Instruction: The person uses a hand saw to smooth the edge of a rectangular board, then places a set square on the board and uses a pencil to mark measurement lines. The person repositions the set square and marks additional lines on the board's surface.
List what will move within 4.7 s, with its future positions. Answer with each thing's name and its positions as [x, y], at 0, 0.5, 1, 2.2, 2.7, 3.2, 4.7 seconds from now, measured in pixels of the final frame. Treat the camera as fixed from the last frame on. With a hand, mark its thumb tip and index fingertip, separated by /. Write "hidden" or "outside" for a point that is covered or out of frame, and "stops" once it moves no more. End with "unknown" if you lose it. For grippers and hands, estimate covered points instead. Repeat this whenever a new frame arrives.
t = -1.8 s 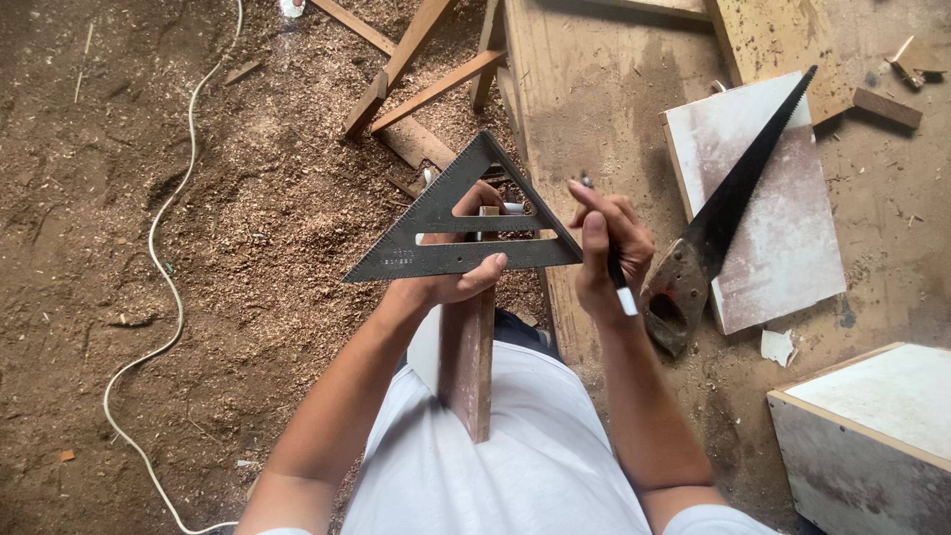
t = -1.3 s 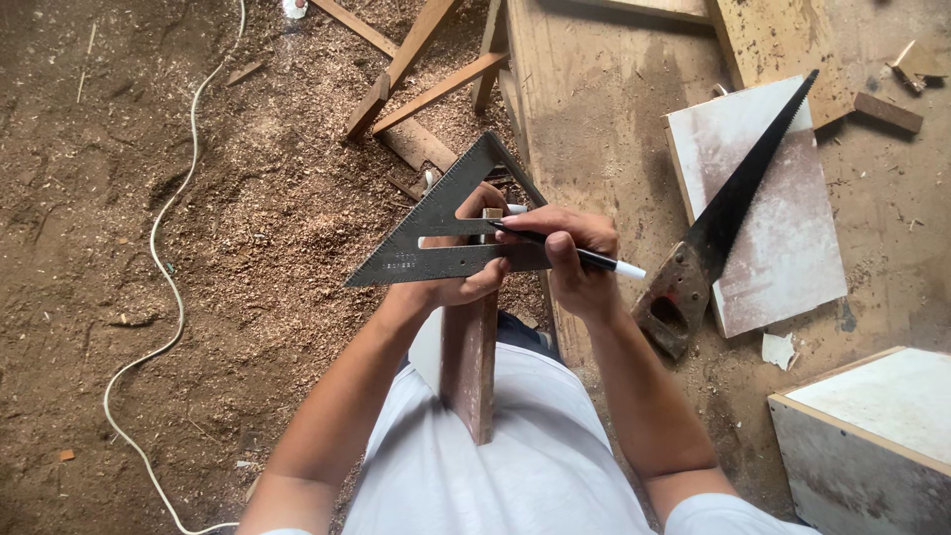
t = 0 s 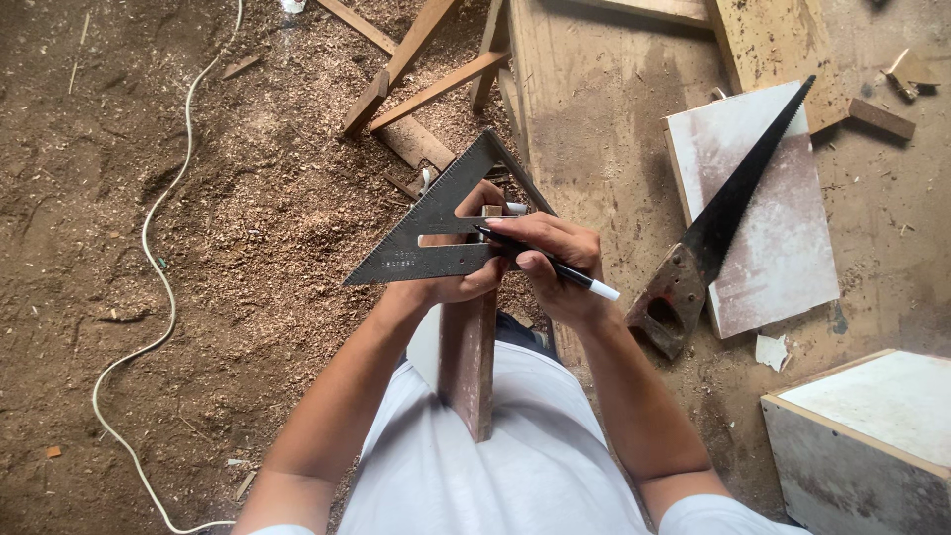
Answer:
black pen with white end: [547, 262] [553, 247] [543, 246] [539, 240] [538, 240] [533, 240] [528, 240]
right hand: [523, 261]/[498, 225] [511, 247]/[515, 225] [513, 235]/[502, 223] [504, 244]/[498, 221] [510, 230]/[496, 216] [506, 236]/[489, 219] [505, 241]/[485, 223]

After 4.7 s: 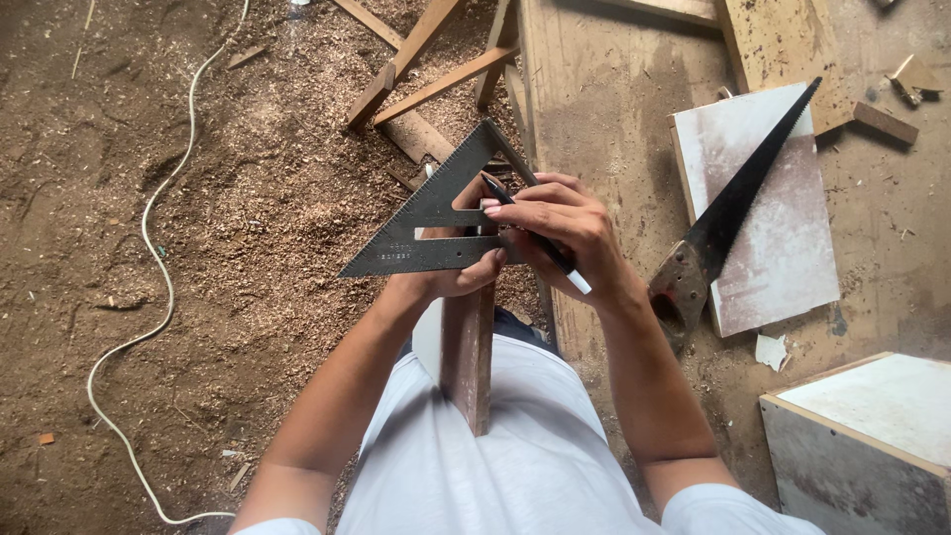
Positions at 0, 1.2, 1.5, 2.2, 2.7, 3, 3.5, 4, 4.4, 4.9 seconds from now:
black pen with white end: [536, 232] [569, 232] [571, 232] [571, 233] [571, 234] [581, 234] [585, 233] [580, 222] [564, 178] [574, 172]
right hand: [513, 233]/[494, 213] [543, 213]/[517, 230] [545, 215]/[519, 231] [547, 212]/[519, 230] [552, 214]/[522, 230] [568, 211]/[532, 225] [576, 216]/[533, 232] [555, 202]/[531, 226] [498, 235]/[547, 142] [510, 244]/[558, 127]

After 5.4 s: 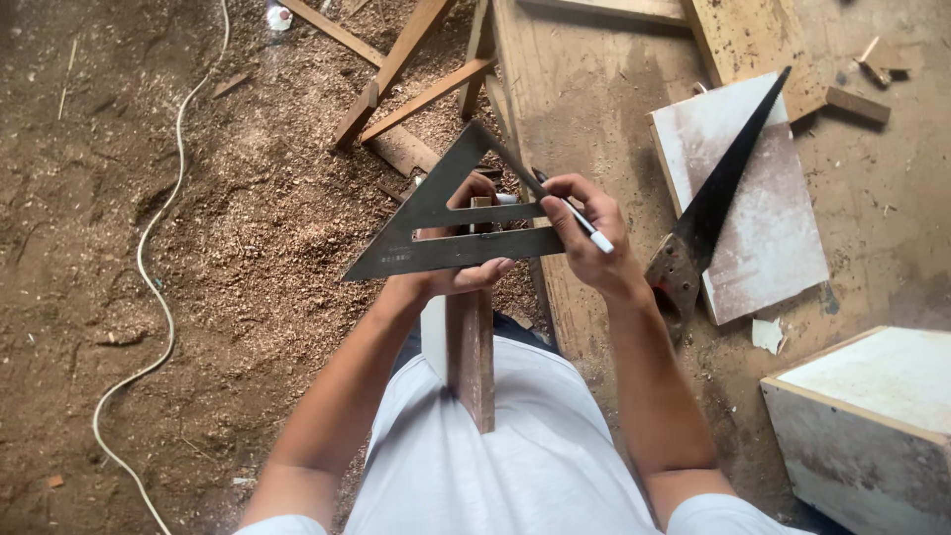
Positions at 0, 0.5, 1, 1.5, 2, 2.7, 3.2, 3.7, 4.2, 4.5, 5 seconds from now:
grey metal set square: [467, 215] [576, 174] [618, 169] [660, 180] [652, 217] [633, 182] [627, 169] [627, 168] [662, 184] [725, 241] [733, 310]
black pen with white end: [574, 213] [617, 234] [645, 232] [655, 244] [644, 277] [655, 230] [657, 215] [660, 208] [682, 238] [718, 292] [718, 354]
small white board: [462, 322] [475, 281] [518, 250] [547, 216] [539, 231] [543, 216] stops
white pen cap: [507, 198] [471, 186] [511, 143] [609, 102] [580, 119] [549, 138] [529, 110] [537, 106] [546, 101] stops
left hand: [503, 262]/[488, 200] [423, 152]/[474, 184] [508, 66]/[536, 119] [608, 33]/[645, 75] [590, 131]/[581, 153] [586, 124]/[578, 114] [562, 93]/[556, 94] [573, 99]/[573, 89] [599, 89]/[606, 76] [649, 190]/[654, 186] [664, 260]/[661, 255]
right hand: [545, 203]/[540, 197] [611, 208]/[593, 210] [648, 206]/[638, 202] [671, 221]/[668, 230] [657, 256]/[651, 259] [660, 213]/[663, 217] [662, 200]/[669, 204] [670, 194]/[673, 195] [695, 220]/[696, 224] [736, 276]/[732, 278] [731, 344]/[730, 346]

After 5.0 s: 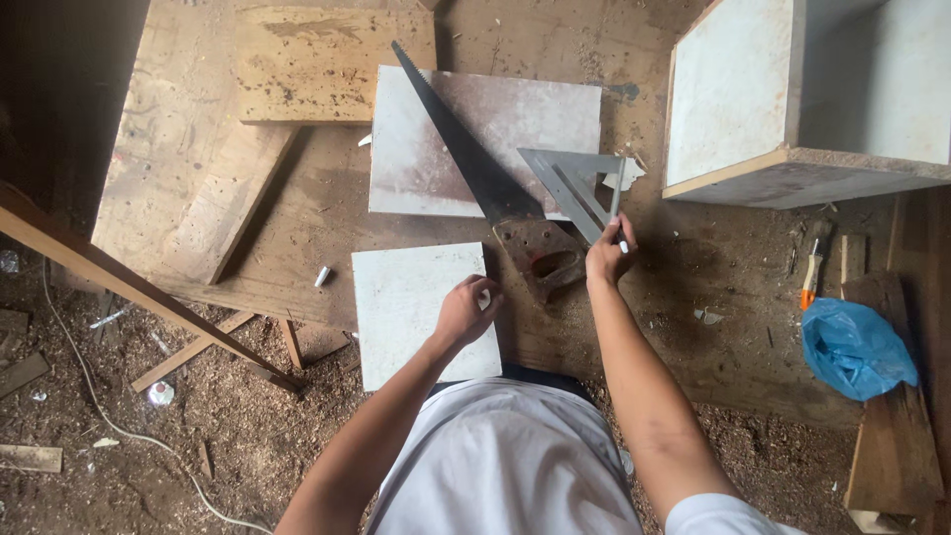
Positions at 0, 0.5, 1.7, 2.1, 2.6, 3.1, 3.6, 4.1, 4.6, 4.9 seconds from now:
grey metal set square: [584, 184] [537, 204] stops
black pen with white end: [620, 235] [553, 269] [522, 274] [502, 290] [495, 274] [495, 261] [514, 267] [518, 266] [492, 286] [442, 315]
small white board: [426, 314] [426, 314] [426, 314] [426, 314] [426, 314] [427, 328] [420, 342] [418, 346] [406, 342] [406, 342]
hand saw with wooden handle: [498, 196] [498, 196] [469, 226] [428, 271] [426, 277] [422, 274] [438, 280] [441, 283] [427, 297] [427, 297]
left hand: [501, 298]/[496, 290] [461, 295]/[463, 288] [397, 334]/[397, 328] [339, 336]/[334, 330] [341, 350]/[313, 325] [385, 345]/[342, 321] [379, 348]/[342, 315] [379, 344]/[347, 310] [386, 333]/[371, 314] [419, 306]/[421, 295]
right hand: [615, 220]/[617, 214] [526, 260]/[550, 237] [477, 294]/[512, 260] [475, 331]/[490, 282] [489, 321]/[484, 267] [491, 310]/[481, 255] [510, 314]/[502, 261] [520, 315]/[507, 265] [478, 319]/[475, 280] [451, 333]/[438, 331]

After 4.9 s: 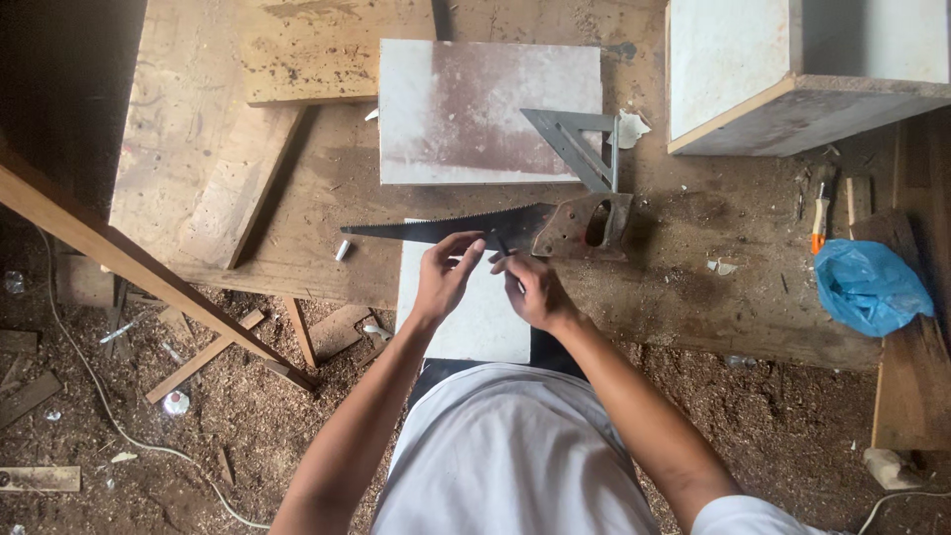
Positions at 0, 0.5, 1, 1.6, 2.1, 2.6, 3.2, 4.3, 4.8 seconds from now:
black pen with white end: [504, 256] [503, 267] [506, 264] [524, 258] [587, 246] [588, 257] [588, 226] [596, 220] [599, 219]
hand saw with wooden handle: [498, 229] [498, 229] [498, 229] [498, 229] [495, 233] [499, 230] [496, 202] [496, 212] [499, 211]
left hand: [482, 246]/[481, 237] [454, 224]/[466, 226] [478, 248]/[478, 241] [453, 223]/[460, 224] [440, 245]/[418, 209] [460, 234]/[436, 187] [463, 195]/[438, 155] [435, 264]/[413, 228] [458, 262]/[437, 221]
right hand: [512, 274]/[500, 271] [509, 284]/[500, 283] [509, 281]/[500, 279] [519, 274]/[514, 271] [552, 257]/[583, 226] [556, 278]/[578, 246] [553, 248]/[573, 217] [570, 249]/[577, 218] [568, 240]/[583, 211]

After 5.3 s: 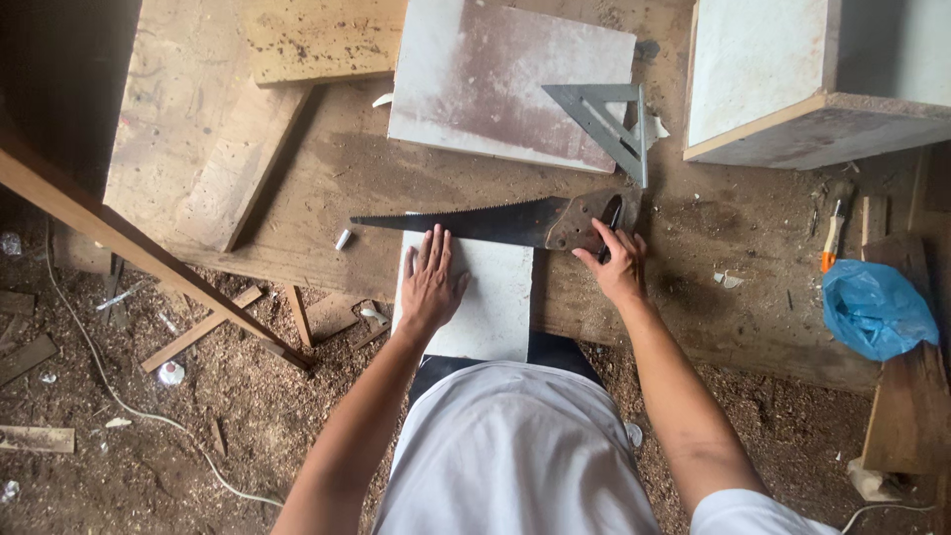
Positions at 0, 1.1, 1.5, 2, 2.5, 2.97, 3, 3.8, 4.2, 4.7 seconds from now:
grey metal set square: [609, 119] [609, 119] [609, 119] [609, 119] [609, 119] [609, 119] [609, 119] [607, 122] [573, 130] [469, 246]
black pen with white end: [611, 233] [610, 235] [611, 234] [611, 237] [614, 236] [557, 230] [555, 231] [642, 171] [611, 186] [544, 260]
left hand: [469, 275]/[445, 232] [469, 273]/[456, 231] [470, 273]/[457, 230] [471, 273]/[458, 231] [476, 277]/[456, 232] [484, 274]/[451, 230] [485, 274]/[451, 230] [486, 278]/[455, 231] [430, 271]/[410, 248] [418, 265]/[389, 241]
right hand: [574, 253]/[596, 222] [574, 253]/[594, 224] [576, 252]/[596, 224] [576, 254]/[596, 226] [581, 247]/[596, 227] [564, 231]/[547, 213] [562, 232]/[543, 213] [613, 171]/[642, 165] [597, 174]/[611, 175] [521, 256]/[536, 255]

